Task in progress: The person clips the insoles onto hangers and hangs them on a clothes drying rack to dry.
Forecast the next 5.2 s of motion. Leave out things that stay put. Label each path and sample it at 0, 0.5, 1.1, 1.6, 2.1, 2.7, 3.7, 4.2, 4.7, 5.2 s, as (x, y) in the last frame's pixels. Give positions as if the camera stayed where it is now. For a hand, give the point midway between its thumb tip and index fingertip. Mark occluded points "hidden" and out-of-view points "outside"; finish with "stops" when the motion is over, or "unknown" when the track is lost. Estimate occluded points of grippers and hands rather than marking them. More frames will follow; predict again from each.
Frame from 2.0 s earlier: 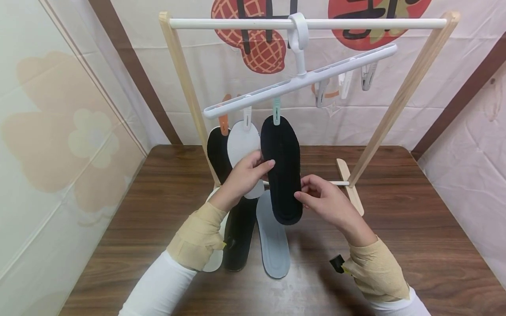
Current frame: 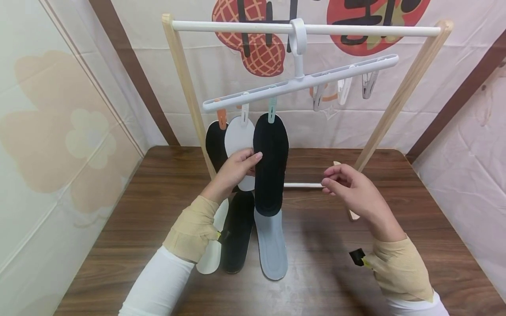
black insole with white backing: (270, 164) (268, 162) (266, 162) (266, 162) (265, 164) (263, 162) (266, 160) (268, 155) (267, 151) (268, 142)
left hand: (249, 161) (246, 158) (245, 157) (245, 156) (244, 155) (244, 154) (246, 155) (246, 160) (243, 171) (241, 183)
right hand: (313, 178) (332, 161) (347, 144) (365, 114) (362, 106) (363, 99) (368, 104) (364, 110) (360, 118) (355, 125)

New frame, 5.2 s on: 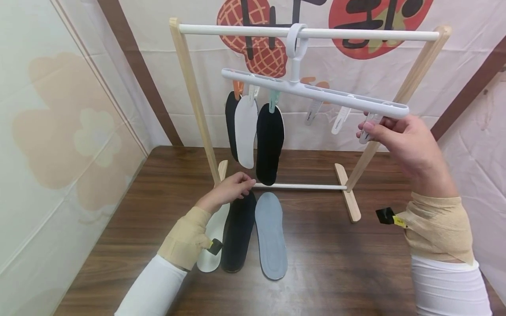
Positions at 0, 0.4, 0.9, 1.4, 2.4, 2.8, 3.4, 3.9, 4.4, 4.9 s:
white textured insole: (215, 230) (215, 230) (215, 230) (215, 230) (215, 230) (217, 225) (218, 224) (221, 223) stops
left hand: (243, 183) (236, 192) (223, 203) (210, 213) (197, 223) stops

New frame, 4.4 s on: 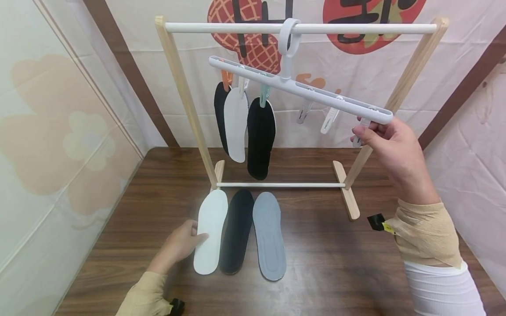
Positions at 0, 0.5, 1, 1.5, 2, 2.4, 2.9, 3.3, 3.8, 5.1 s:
white textured insole: (210, 232) (210, 231) (212, 228) (221, 230) (234, 231) (240, 231) (248, 230) (254, 229) (261, 228) (290, 219)
left hand: (191, 230) (192, 227) (194, 225) (203, 228) (216, 229) (222, 228) (229, 227) (235, 227) (241, 227) (268, 219)

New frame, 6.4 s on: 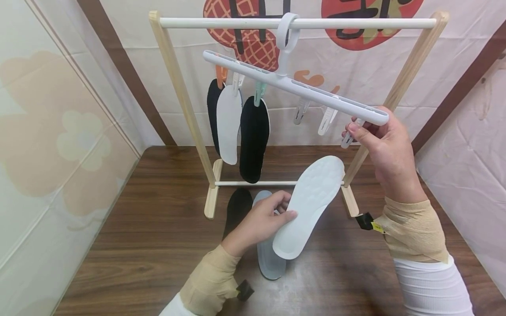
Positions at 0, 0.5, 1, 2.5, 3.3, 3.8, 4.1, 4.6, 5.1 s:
white textured insole: (309, 206) (313, 201) (316, 199) (320, 197) (323, 195) stops
left hand: (286, 208) (289, 205) (292, 203) (296, 200) (298, 199) stops

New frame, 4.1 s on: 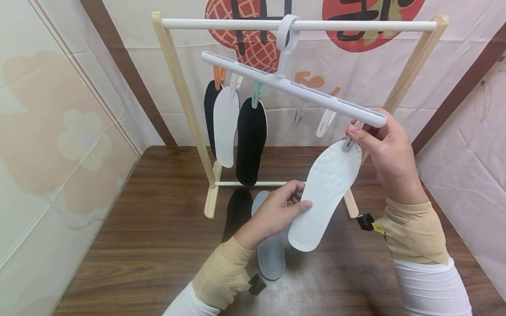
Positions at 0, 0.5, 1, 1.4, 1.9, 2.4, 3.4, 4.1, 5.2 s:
white textured insole: (325, 195) (326, 195) (326, 196) (326, 196) (326, 196) (329, 192) (332, 183) stops
left hand: (300, 198) (301, 198) (301, 198) (301, 199) (301, 198) (299, 202) (292, 207) (275, 210) (249, 213)

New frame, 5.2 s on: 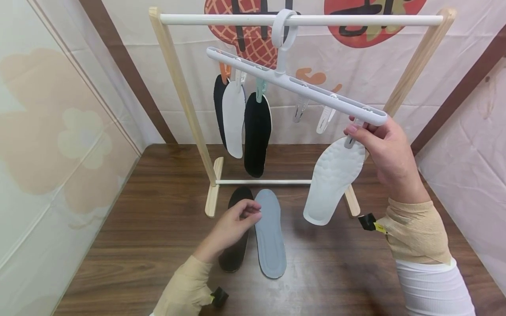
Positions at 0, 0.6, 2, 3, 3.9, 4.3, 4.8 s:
white textured insole: (334, 181) (335, 180) (334, 180) (338, 182) (340, 181) (338, 177) (342, 167)
black insole with tan edge: (235, 250) (235, 250) (235, 250) (235, 231) stops
left hand: (250, 212) (237, 212) (220, 220) stops

